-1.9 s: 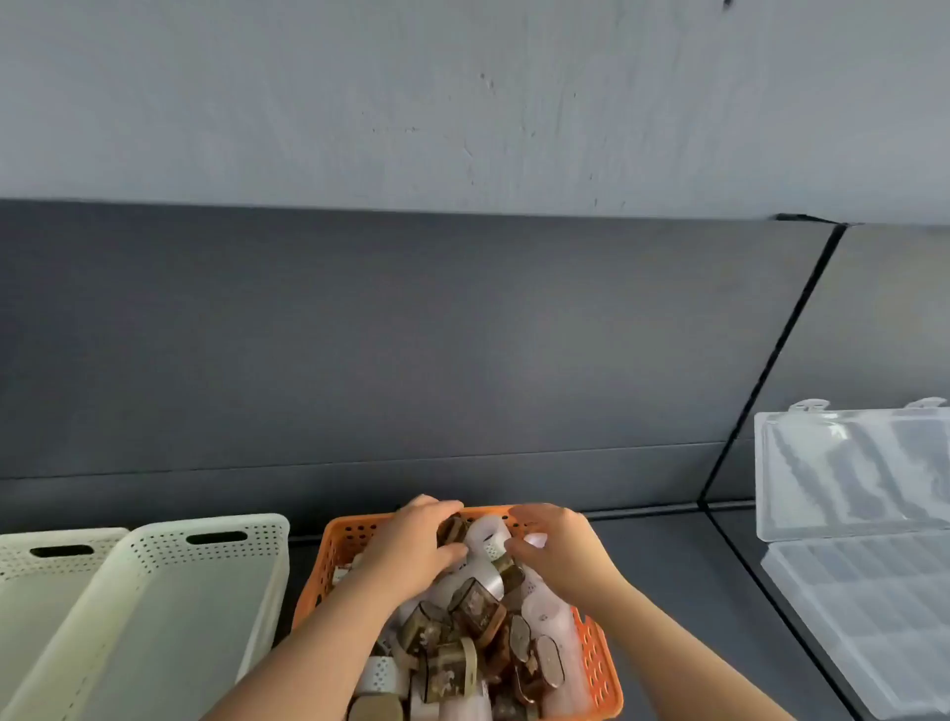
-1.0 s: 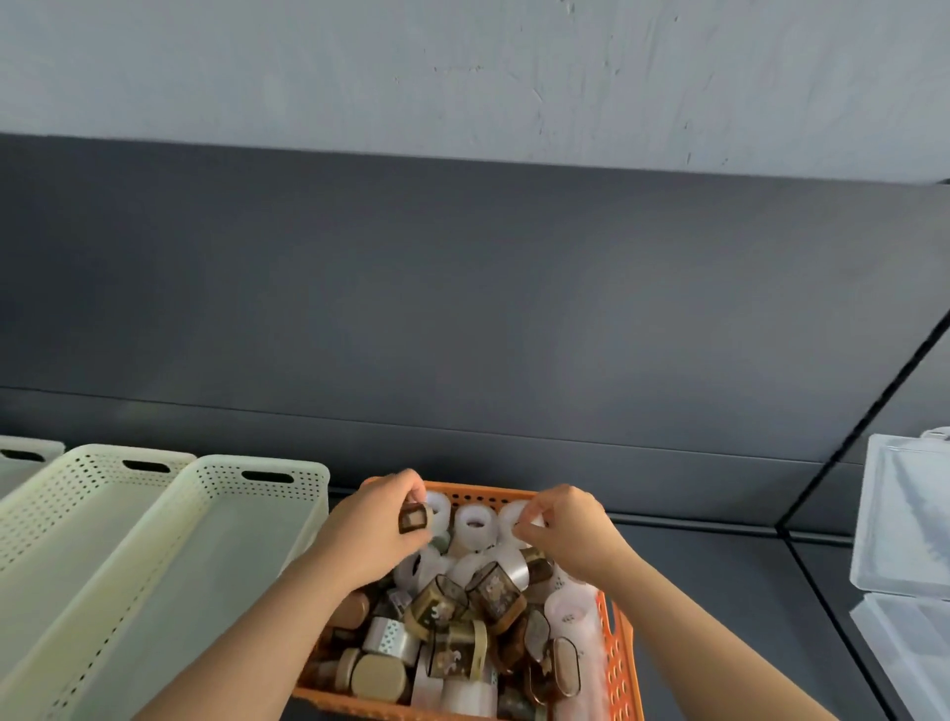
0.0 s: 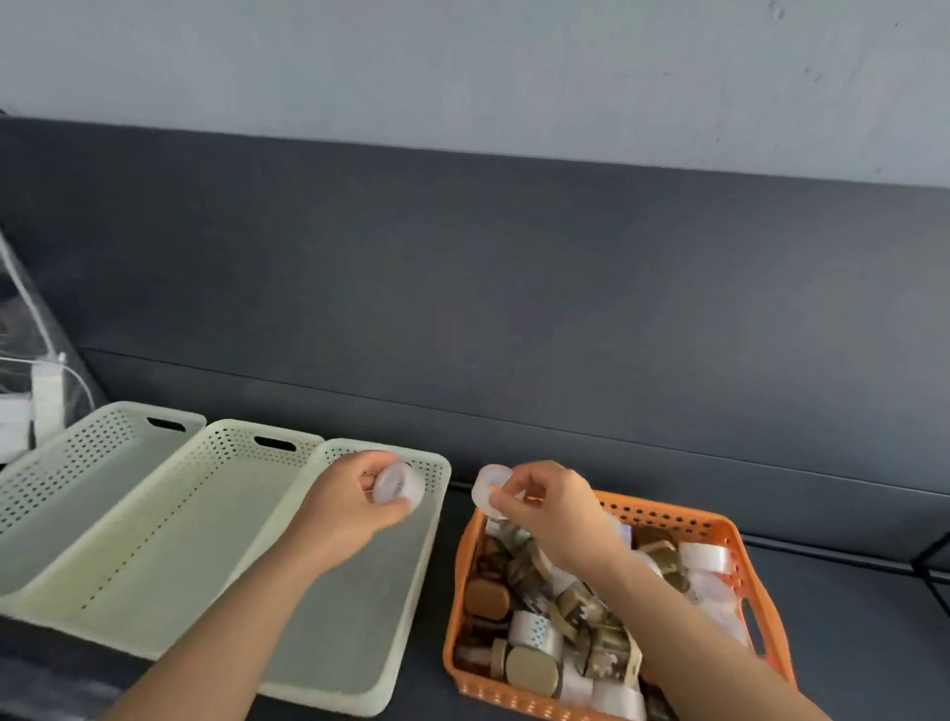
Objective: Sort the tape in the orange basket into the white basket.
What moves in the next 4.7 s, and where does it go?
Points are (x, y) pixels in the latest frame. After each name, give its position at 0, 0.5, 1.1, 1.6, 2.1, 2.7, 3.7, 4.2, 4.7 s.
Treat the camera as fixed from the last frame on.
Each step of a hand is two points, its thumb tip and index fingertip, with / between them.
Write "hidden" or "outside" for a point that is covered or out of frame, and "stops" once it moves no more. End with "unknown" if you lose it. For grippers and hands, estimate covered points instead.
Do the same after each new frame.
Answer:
clear tape roll: (398, 486) (354, 496) (355, 501) stops
clear tape roll: (494, 489) (362, 491) (389, 503) (407, 512) stops
olive pencil sharpener: (590, 604) (590, 604) (590, 604) (590, 604) (580, 586) (542, 605) (210, 480) (226, 467) hidden
olive pencil sharpener: (612, 654) (612, 654) (612, 654) (612, 654) (612, 654) (615, 649) (274, 485) (252, 493) (251, 495)
brown pencil sharpener: (641, 602) (641, 602) (641, 602) (641, 602) (630, 605) (628, 587) (306, 452) (278, 462) (283, 476)
left hand: (412, 503)/(404, 461) (353, 505)/(371, 470) (439, 475)/(444, 470) (606, 608)/(619, 552) (588, 590)/(606, 545) (549, 594)/(574, 590) (209, 487)/(208, 456) (225, 463)/(236, 441) (235, 432)/(239, 445)
right hand: (492, 492)/(506, 501) (386, 503)/(399, 506) (507, 497)/(510, 488) (658, 602)/(651, 556) (631, 617)/(632, 577) (615, 657)/(597, 606) (262, 515)/(278, 467) (240, 501)/(258, 475) (280, 465)/(286, 464)

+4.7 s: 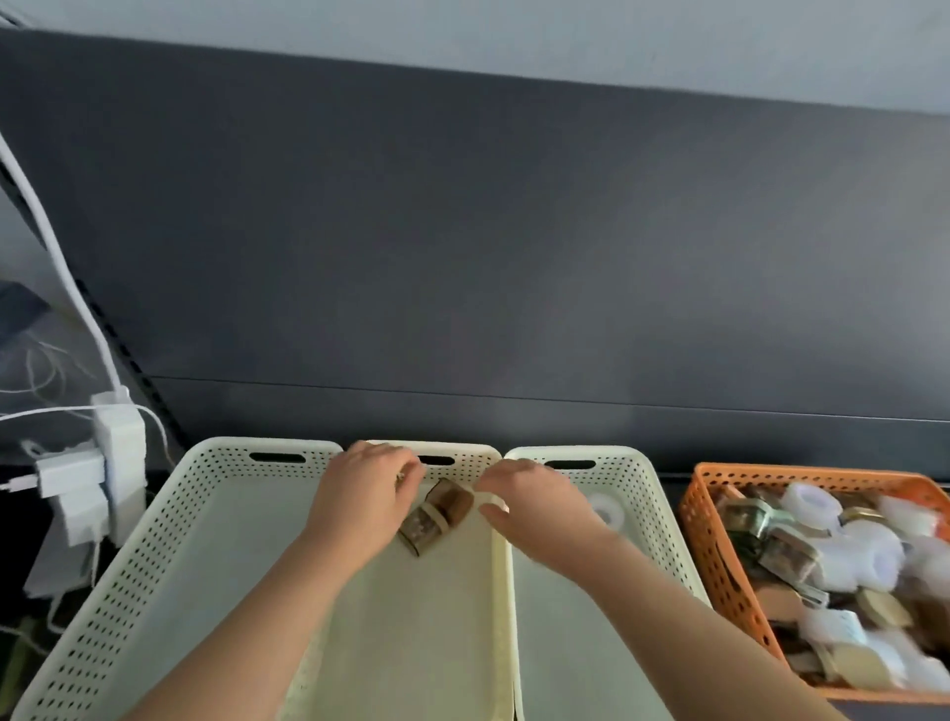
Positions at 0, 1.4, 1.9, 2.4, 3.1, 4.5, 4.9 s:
clear tape roll: (810, 505) (810, 505) (808, 503) (786, 502) (589, 515) (571, 558) (571, 558)
clear tape roll: hidden (835, 565) (817, 497) (719, 506) (569, 520) (528, 556) (528, 556)
clear tape roll: (871, 553) (871, 553) (877, 541) (877, 556) (656, 540) (621, 582) (621, 582)
clear tape roll: hidden (887, 544) (893, 537) (894, 546) (671, 511) (613, 533) (613, 533)
left hand: (416, 465)/(416, 477) (849, 563)/(828, 518) (832, 513)/(831, 461) (813, 504)/(813, 495) (607, 533)/(601, 520) (937, 602)/(919, 547) outside/(949, 576)
right hand: (487, 496)/(478, 490) (900, 528)/(884, 530) (898, 517)/(873, 509) (893, 535)/(881, 529) (668, 512)/(655, 500) outside outside/(945, 591)

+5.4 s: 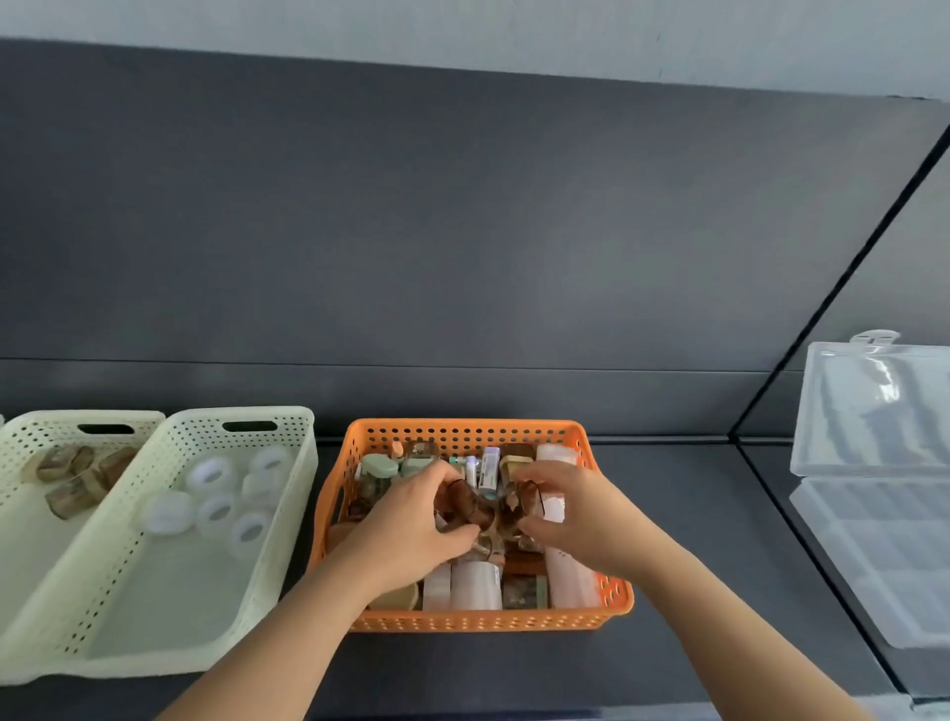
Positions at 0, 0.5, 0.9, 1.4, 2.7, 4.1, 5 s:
brown pencil sharpener: (462, 504) (235, 455) (22, 459) (39, 510) (1, 559) stops
brown pencil sharpener: (518, 502) (293, 443) (92, 449) (83, 505) hidden hidden hidden
tan pencil sharpener: (400, 504) (400, 504) (400, 504) (400, 504) (407, 502) outside (13, 516)
olive pencil sharpener: hidden hidden hidden hidden (472, 540) (49, 487) (60, 542)
left hand: (485, 522)/(475, 482) (229, 481)/(222, 445) (44, 480)/(36, 435) (36, 523)/(57, 495) (424, 515)/(415, 473) outside (7, 496)/(30, 467)
right hand: (520, 514)/(508, 468) (294, 466)/(272, 418) (80, 471)/(64, 434) (78, 511)/(88, 497) (464, 552)/(462, 509) (35, 500)/(38, 470) (62, 505)/(86, 512)

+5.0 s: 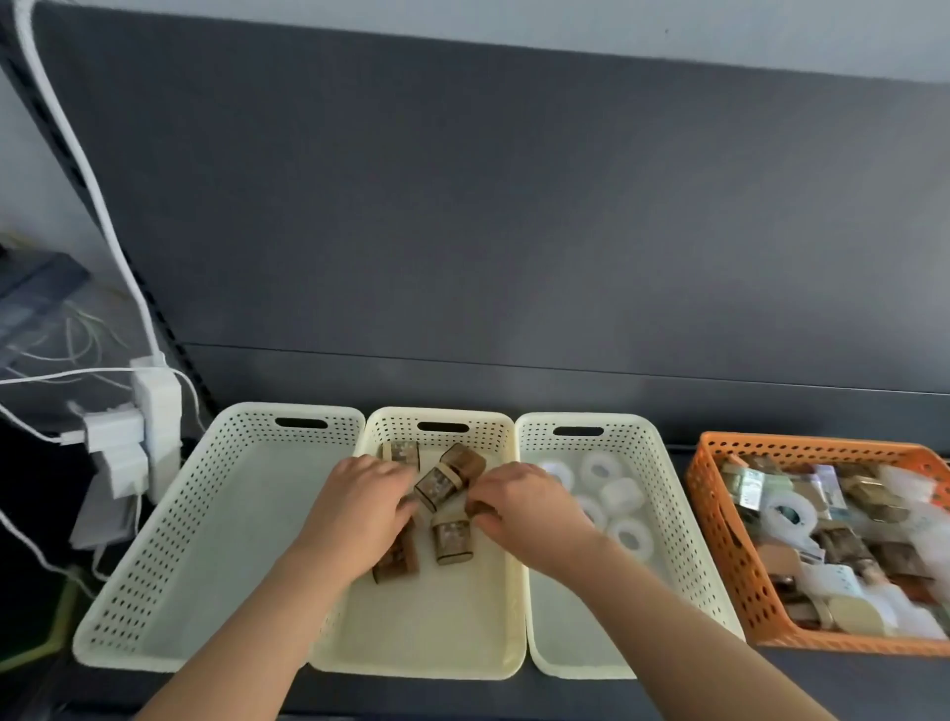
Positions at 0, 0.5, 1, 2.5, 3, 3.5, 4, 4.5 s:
clear tape roll: (788, 516) (794, 517) (800, 518) (572, 568) stops
clear tape roll: outside outside (946, 542) (634, 584) stops
left hand: (421, 498)/(419, 468) (702, 506)/(690, 489) (827, 515)/(808, 500) (590, 576)/(587, 524) (628, 533)/(615, 502) (909, 536)/(884, 500) (876, 563)/(835, 510) (885, 550)/(846, 493)
right hand: (483, 510)/(485, 516) (776, 504)/(755, 472) outside/(923, 497) (643, 590)/(627, 577) (722, 556)/(696, 524) outside/(944, 519) (904, 520)/(873, 471) (898, 518)/(865, 472)

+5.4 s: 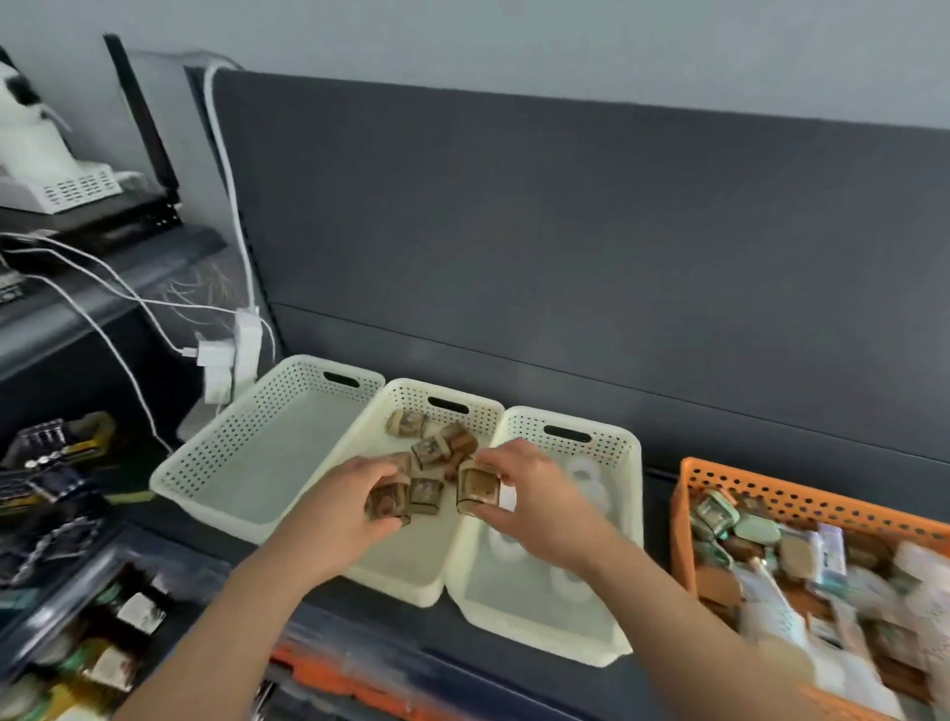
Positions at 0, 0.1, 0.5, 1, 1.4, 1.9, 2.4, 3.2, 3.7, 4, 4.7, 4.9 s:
tan pencil sharpener: (389, 500) (371, 505) (372, 522) stops
olive pencil sharpener: (478, 486) (446, 498) (430, 527) (441, 527) (441, 527) (441, 527) (441, 527) (441, 527) (441, 527) (441, 527) hidden hidden
green pencil sharpener: (714, 513) (714, 513) (714, 513) (714, 513) (714, 513) (723, 517) (733, 521) (712, 497) (561, 475) (425, 463) (377, 484) (375, 484)
green pencil sharpener: (757, 529) (757, 529) (757, 529) (757, 529) (757, 529) (757, 529) (757, 529) (734, 524) (638, 446) (488, 454) (407, 495) (401, 527)
tan pencil sharpener: (796, 556) (796, 556) (796, 556) (796, 556) (796, 556) (796, 556) (806, 552) (768, 523) (673, 460) (521, 461) (436, 500) (441, 521)
left hand: (405, 518)/(406, 457) (384, 523)/(388, 466) (371, 539)/(387, 495) (416, 465)/(427, 457) (659, 514)/(664, 497) (760, 538)/(760, 493) (735, 534)/(756, 488) (719, 510)/(724, 451) (579, 491)/(574, 426) (433, 483)/(442, 423) (376, 490)/(395, 449) (392, 473)/(405, 453)
right hand: (470, 501)/(470, 450) (441, 510)/(436, 466) (423, 537)/(425, 505) (471, 492)/(475, 468) (734, 553)/(732, 515) (905, 593)/(887, 563) (805, 559)/(786, 530) (751, 531)/(744, 500) (648, 466)/(639, 420) (498, 467)/(496, 425) (406, 513)/(420, 467) (432, 495)/(449, 454)

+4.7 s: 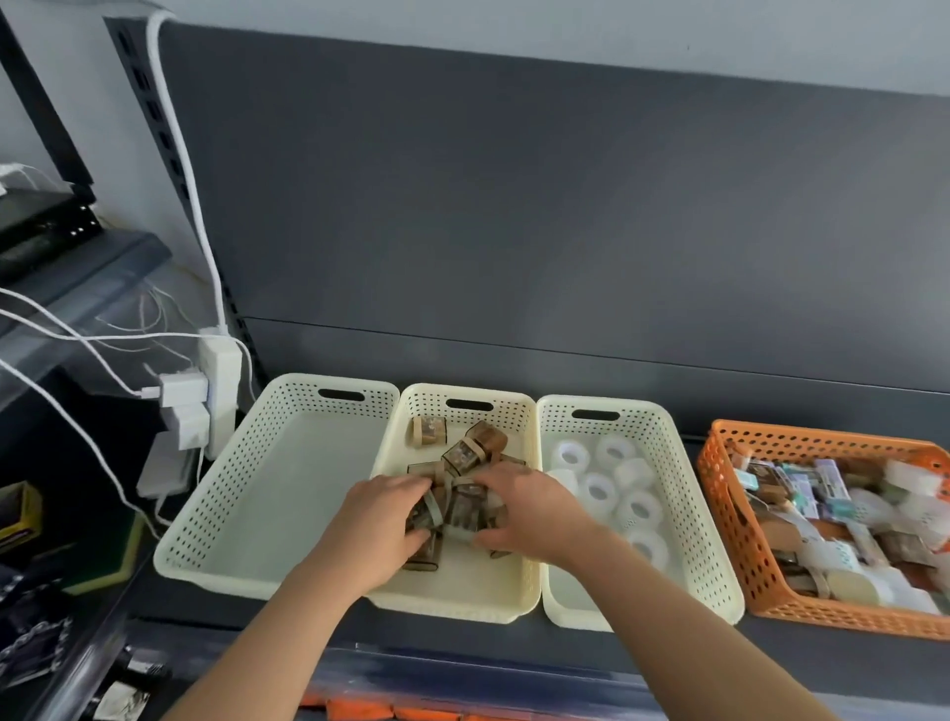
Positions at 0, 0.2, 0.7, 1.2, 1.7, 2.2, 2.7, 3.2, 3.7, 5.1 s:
green pencil sharpener: (465, 513) (466, 548) stops
tan pencil sharpener: (494, 511) (515, 546) stops
clear tape roll: (911, 479) (911, 479) (911, 479) (911, 479) (924, 475) (863, 515) (826, 499) (611, 532) hidden (710, 535)
clear tape roll: (923, 519) (923, 519) (923, 519) (923, 519) outside (937, 557) (875, 520) (666, 534) (653, 526) (653, 526)
tape roll with dotted label: (828, 556) (828, 556) (828, 556) (828, 556) (828, 556) (828, 556) (828, 556) (828, 556) (828, 556) (824, 523)
clear tape roll: hidden hidden hidden hidden hidden (874, 507) (874, 507) (874, 507) (874, 507) (850, 537)
left hand: (434, 516)/(440, 466) (455, 496)/(458, 470) (811, 498)/(811, 475) (916, 482)/(918, 453) (940, 487)/(920, 484) (874, 544)/(880, 530) (855, 507)/(829, 492) (620, 553)/(609, 486) (638, 514)/(629, 478) (856, 539)/(840, 508)
right hand: (472, 533)/(468, 480) (506, 511)/(506, 462) (871, 517)/(862, 474) outside/(941, 491) outside (949, 565)/(912, 528) (883, 526)/(847, 480) (671, 553)/(637, 493) (691, 522)/(664, 486) (902, 550)/(901, 535)

